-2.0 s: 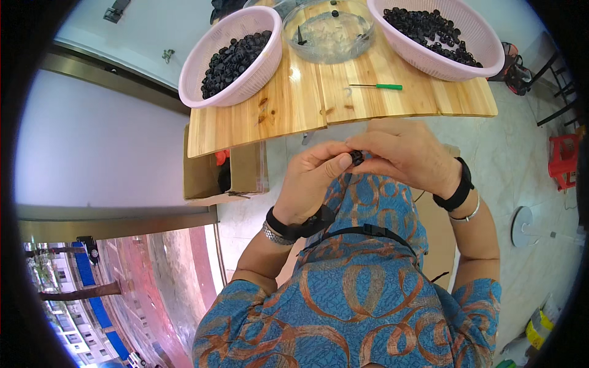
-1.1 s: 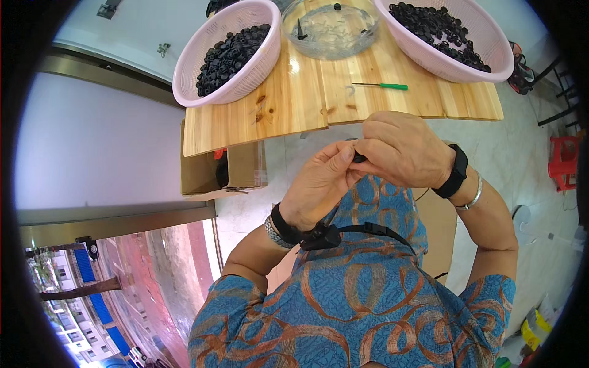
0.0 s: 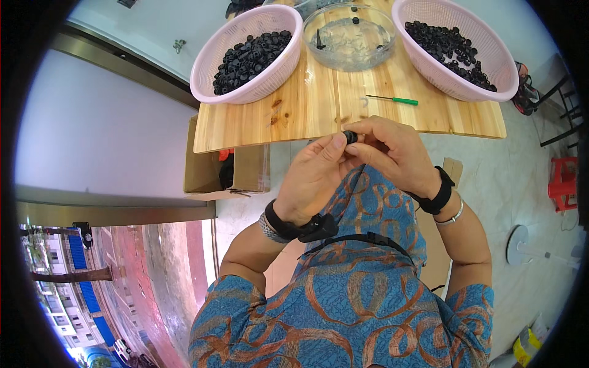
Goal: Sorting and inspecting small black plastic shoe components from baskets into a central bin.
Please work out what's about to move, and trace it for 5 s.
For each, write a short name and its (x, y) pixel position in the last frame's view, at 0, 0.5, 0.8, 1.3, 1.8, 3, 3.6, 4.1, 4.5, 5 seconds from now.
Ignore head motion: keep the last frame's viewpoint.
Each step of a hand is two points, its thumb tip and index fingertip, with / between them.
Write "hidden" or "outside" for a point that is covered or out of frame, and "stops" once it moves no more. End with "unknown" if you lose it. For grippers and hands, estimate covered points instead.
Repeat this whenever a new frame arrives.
round black plastic fastener: (350, 137) (350, 131) (330, 118) hidden hidden hidden hidden hidden hidden hidden
small black plastic insert: hidden hidden hidden hidden hidden hidden hidden (304, 4) outside (327, 142)
left hand: (336, 134)/(362, 135) (337, 135)/(356, 129) (322, 124)/(332, 111) (228, 8)/outside (285, 8)/(284, 8) (305, 17)/(303, 16) (295, 21)/(295, 17) (304, 7)/(301, 5) outside (320, 147)/(329, 133)
right hand: (356, 151)/(352, 131) (358, 145)/(354, 124) (360, 145)/(356, 120) (398, 127)/(396, 110) (408, 138)/(409, 127) (410, 133)/(410, 121) (411, 130)/(410, 120) (413, 132)/(413, 122) (411, 73)/(411, 63) (357, 35)/(351, 34)

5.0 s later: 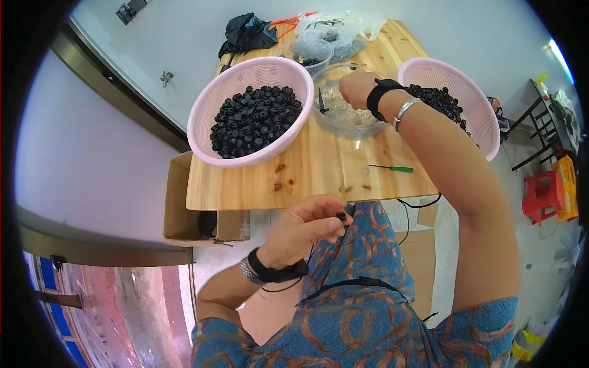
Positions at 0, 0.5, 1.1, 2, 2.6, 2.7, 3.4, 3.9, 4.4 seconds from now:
small black plastic insert: (341, 216) (341, 219) (333, 200) (339, 165) (371, 180) (375, 182) (375, 183) (365, 192) (358, 189)
tiny metal spring: hidden hidden hidden hidden (378, 183) (380, 183) (375, 182) (366, 192) (359, 188)
left hand: (335, 221)/(342, 207) (332, 221)/(340, 212) (325, 204)/(331, 193) (333, 174)/(334, 164) (361, 186)/(364, 175) (367, 189)/(368, 177) (364, 187)/(371, 176) (354, 196)/(360, 185) (347, 194)/(356, 181)
right hand: (357, 98)/(352, 96) (352, 110)/(348, 103) (349, 101)/(345, 94) (370, 145)/(368, 140) (390, 187)/(390, 180) (394, 191)/(395, 183) (460, 131)/(461, 129) (438, 120)/(436, 116) (441, 108)/(436, 102)

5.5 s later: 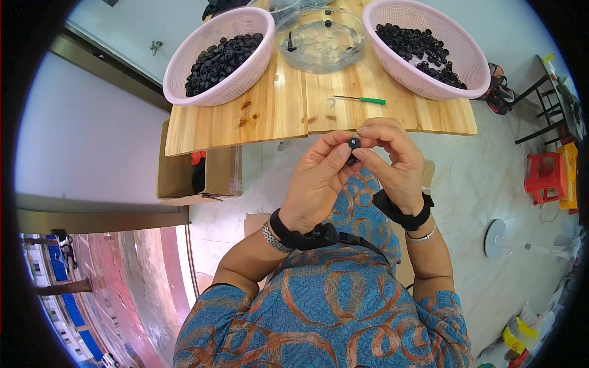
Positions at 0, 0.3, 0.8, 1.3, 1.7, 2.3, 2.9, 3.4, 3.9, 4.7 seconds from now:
small black plastic insert: (354, 143) (362, 151) (384, 137) (383, 134) (365, 148) (357, 150) (353, 152) (344, 149) (343, 150) (340, 153)
tiny metal spring: (353, 142) (362, 149) (383, 136) (382, 132) (364, 146) (354, 149) (349, 151) hidden hidden hidden
round black plastic housing: (352, 159) (357, 166) (331, 166) (326, 154) (327, 149) (337, 143) (335, 143) (336, 143) (340, 147) (338, 152)
left hand: (341, 146)/(351, 135) (349, 151)/(359, 142) (321, 144)/(334, 144) (314, 150)/(332, 138) (318, 146)/(327, 128) (328, 150)/(332, 126) (324, 148)/(336, 133) (323, 147)/(334, 132) (329, 151)/(338, 135) (328, 157)/(335, 142)
right hand: (360, 153)/(363, 134) (365, 160)/(368, 144) (386, 146)/(386, 129) (387, 141)/(384, 128) (368, 156)/(368, 140) (359, 162)/(359, 144) (354, 161)/(356, 144) (350, 157)/(355, 145) (350, 161)/(357, 148) (352, 163)/(355, 155)

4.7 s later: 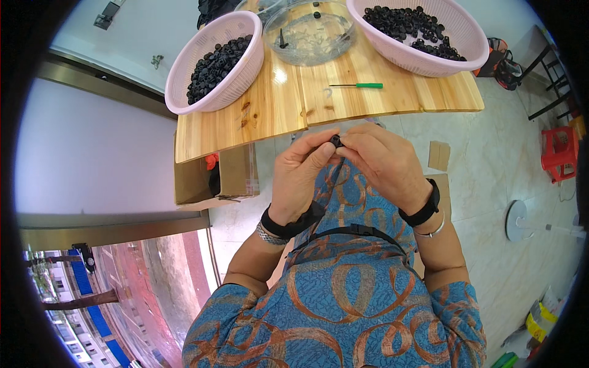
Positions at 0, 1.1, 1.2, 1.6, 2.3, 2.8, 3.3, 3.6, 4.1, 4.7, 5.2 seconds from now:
small black plastic insert: (338, 142) (341, 143) (341, 143) (342, 144) (348, 156) (351, 156) (273, 107) (198, 69) hidden hidden hidden
round black plastic housing: (335, 141) (339, 141) (339, 141) (341, 143) (348, 156) (351, 156) (273, 107) (198, 69) hidden hidden hidden
left hand: (327, 148)/(333, 131) (325, 147)/(336, 132) (325, 147)/(336, 131) (329, 150)/(338, 132) (337, 161)/(344, 144) (338, 160)/(349, 147) (261, 110)/(274, 100) (191, 72)/(197, 68) outside (257, 19)/(257, 18) (258, 16)/(257, 15)
right hand: (350, 151)/(352, 142) (349, 154)/(355, 145) (349, 155)/(355, 145) (352, 155)/(357, 146) (351, 169)/(360, 153) (350, 174)/(366, 155) (368, 128)/(371, 122) (369, 122)/(373, 119) (372, 111)/(377, 111) (369, 121)/(376, 113) (370, 119)/(375, 112)

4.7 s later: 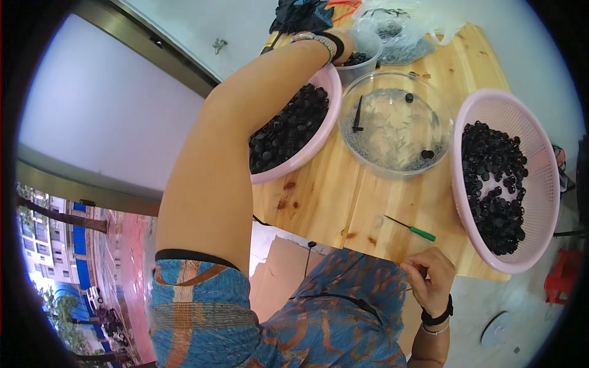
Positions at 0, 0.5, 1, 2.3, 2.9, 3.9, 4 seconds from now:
small black plastic insert: hidden hidden hidden (321, 238) (343, 241) (371, 259) (371, 260)
tiny metal spring: hidden hidden hidden hidden (367, 242) (394, 261) (393, 262)
left hand: (339, 59)/(340, 55) (342, 55)/(341, 53) (325, 105)/(337, 96) (311, 241)/(320, 228) (331, 247)/(344, 231) (358, 264)/(372, 248) (357, 264)/(372, 248)
right hand: (403, 265)/(413, 261) (404, 263)/(413, 260) (398, 227)/(405, 220) (381, 128)/(391, 131) (375, 250)/(373, 231) (398, 270)/(396, 252) (397, 271)/(396, 253)

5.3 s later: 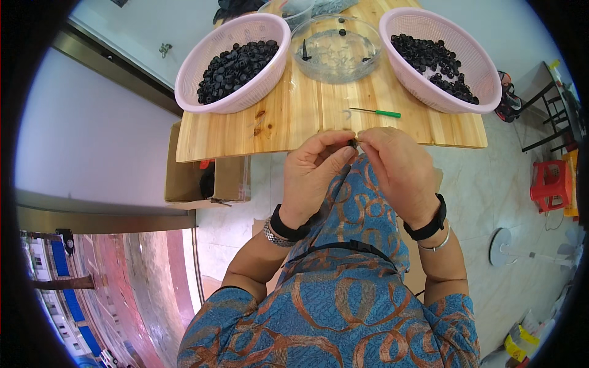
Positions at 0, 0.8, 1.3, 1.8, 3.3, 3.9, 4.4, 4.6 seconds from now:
small black plastic insert: (353, 144) (353, 141) (344, 141) (347, 143) (358, 143) (376, 159) (366, 151) (366, 152)
tiny metal spring: (357, 143) (354, 140) (345, 141) (348, 141) (359, 141) (377, 156) (365, 150) (365, 152)
round black plastic housing: hidden hidden hidden hidden (363, 154) (366, 176) hidden hidden
left hand: (349, 154)/(350, 135) (344, 143)/(350, 133) (334, 144)/(340, 133) (337, 145)/(344, 133) (345, 147)/(357, 133) (356, 162)/(373, 159) (357, 157)/(359, 145) (356, 157)/(359, 148)
right hand: (376, 155)/(368, 133) (445, 63)/(445, 60) (434, 74)/(428, 70) (429, 76)/(425, 68) (369, 156)/(367, 130) (377, 172)/(371, 156) (374, 160)/(373, 147) (373, 161)/(370, 147)

